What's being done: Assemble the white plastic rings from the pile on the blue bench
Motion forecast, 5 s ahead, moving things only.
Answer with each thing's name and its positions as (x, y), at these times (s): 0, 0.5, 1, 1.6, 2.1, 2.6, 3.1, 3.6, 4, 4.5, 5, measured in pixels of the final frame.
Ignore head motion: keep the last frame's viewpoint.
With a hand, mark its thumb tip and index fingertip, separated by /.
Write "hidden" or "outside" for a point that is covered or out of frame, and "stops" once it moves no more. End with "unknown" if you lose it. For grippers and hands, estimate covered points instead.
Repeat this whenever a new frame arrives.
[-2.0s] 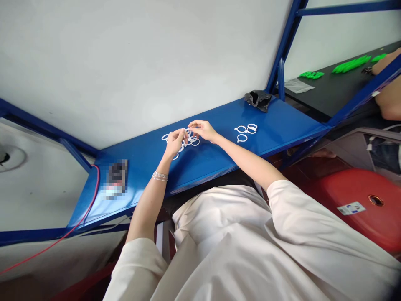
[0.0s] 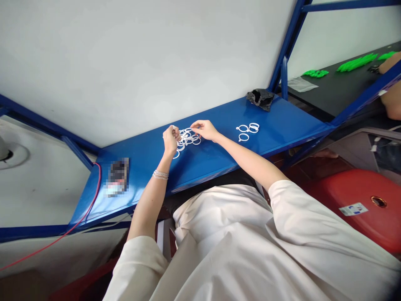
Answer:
white plastic ring: (243, 128) (243, 128) (243, 128) (243, 128) (224, 128) (205, 127) (190, 132) (188, 135) (186, 132) stops
right hand: (189, 131)/(189, 128) (191, 130)/(190, 130) (192, 132)/(190, 133) (193, 132)/(191, 133) (225, 125)/(218, 125) (212, 124)/(207, 124) (188, 130)/(189, 131) (180, 119)/(195, 131) (182, 125)/(187, 127) stops

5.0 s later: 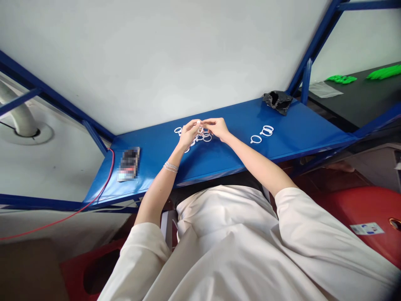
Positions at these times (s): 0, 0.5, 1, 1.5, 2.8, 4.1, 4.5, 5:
white plastic ring: (256, 139) (256, 139) (256, 139) (249, 139) (202, 131) (198, 127) (197, 128) hidden
left hand: (202, 121)/(201, 124) (183, 113)/(186, 127) (190, 123)/(182, 134) (192, 126)/(192, 131) (206, 127)/(198, 133) (196, 118)/(198, 126) (199, 118)/(197, 121) (196, 118)/(198, 123)
right hand: (196, 123)/(201, 124) (199, 129)/(200, 130) (216, 132)/(214, 133) (249, 136)/(245, 139) (200, 128)/(205, 128) (197, 118)/(203, 123) (192, 122)/(201, 125) (187, 128)/(204, 133)

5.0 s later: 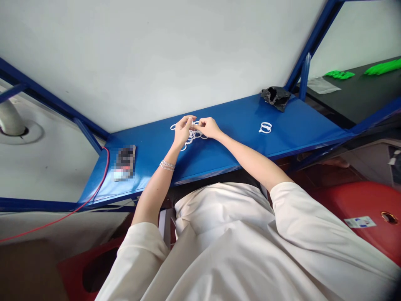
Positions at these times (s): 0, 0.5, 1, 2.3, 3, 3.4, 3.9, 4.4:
white plastic ring: (266, 125) (266, 125) (266, 125) (199, 121) (199, 134) (199, 134) (195, 125) (195, 126)
left hand: (193, 114)/(195, 120) (189, 117)/(189, 128) (184, 121)/(180, 129) (200, 121)/(196, 123) (199, 114)/(192, 129) (197, 113)/(189, 130) (199, 116)/(198, 119) (197, 115)/(200, 121)
right hand: (184, 125)/(201, 130) (185, 128)/(200, 131) (194, 129)/(206, 132) (194, 119)/(200, 123) (191, 125)/(205, 130) (191, 119)/(207, 127) (192, 121)/(198, 125) (189, 127)/(201, 128)

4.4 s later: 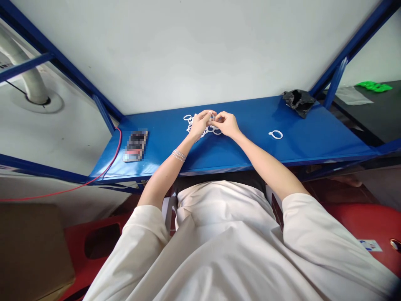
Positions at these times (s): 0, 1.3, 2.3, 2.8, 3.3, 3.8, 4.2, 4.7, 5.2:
white plastic ring: (276, 135) (276, 135) (276, 135) (276, 135) (276, 135) (277, 135) (258, 131) stops

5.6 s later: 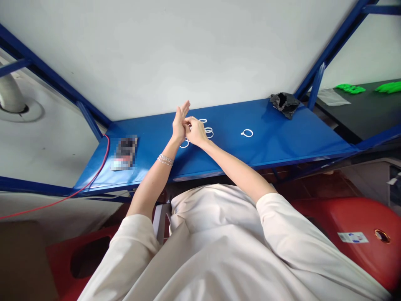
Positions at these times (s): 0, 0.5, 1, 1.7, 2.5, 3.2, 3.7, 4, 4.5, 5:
white plastic ring: (247, 133) (247, 133) (247, 133) (247, 133) (247, 133) (247, 133) (247, 133) (247, 133) (236, 126) (202, 122)
left hand: (176, 106)/(192, 102) (172, 104)/(191, 98) (173, 104)/(193, 103) (174, 103)/(194, 104) (169, 102)/(191, 105) (169, 103)/(189, 102) (170, 104)/(189, 102) (199, 115)/(199, 109) (208, 125)/(206, 123) (205, 117)/(198, 122)
right hand: (183, 122)/(181, 124) (180, 123)/(177, 119) (178, 125)/(175, 120) (180, 126)/(175, 119) (181, 127)/(177, 121) (181, 128)/(176, 122) (182, 128)/(178, 120) (217, 124)/(213, 116) (230, 128)/(228, 125) (198, 118)/(202, 121)

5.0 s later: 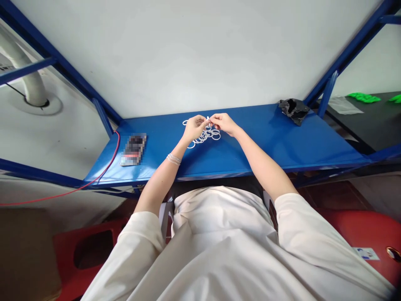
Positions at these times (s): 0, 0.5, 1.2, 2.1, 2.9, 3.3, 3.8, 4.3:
pile of white plastic rings: (204, 134) (204, 134) (204, 134) (204, 134) (202, 131) (208, 134) (260, 133) (257, 135)
left hand: (213, 119)/(206, 123) (212, 111)/(204, 126) (210, 117)/(208, 119) (199, 118)/(196, 116) (207, 145)/(205, 120) (217, 142)/(212, 123) (269, 144)/(266, 123) (234, 138)/(234, 127)
right hand: (206, 120)/(210, 123) (209, 112)/(219, 121) (206, 115)/(212, 124) (214, 117)/(220, 126) (204, 120)/(203, 120) (202, 130)/(205, 118) (261, 125)/(259, 119) (253, 126)/(254, 117)

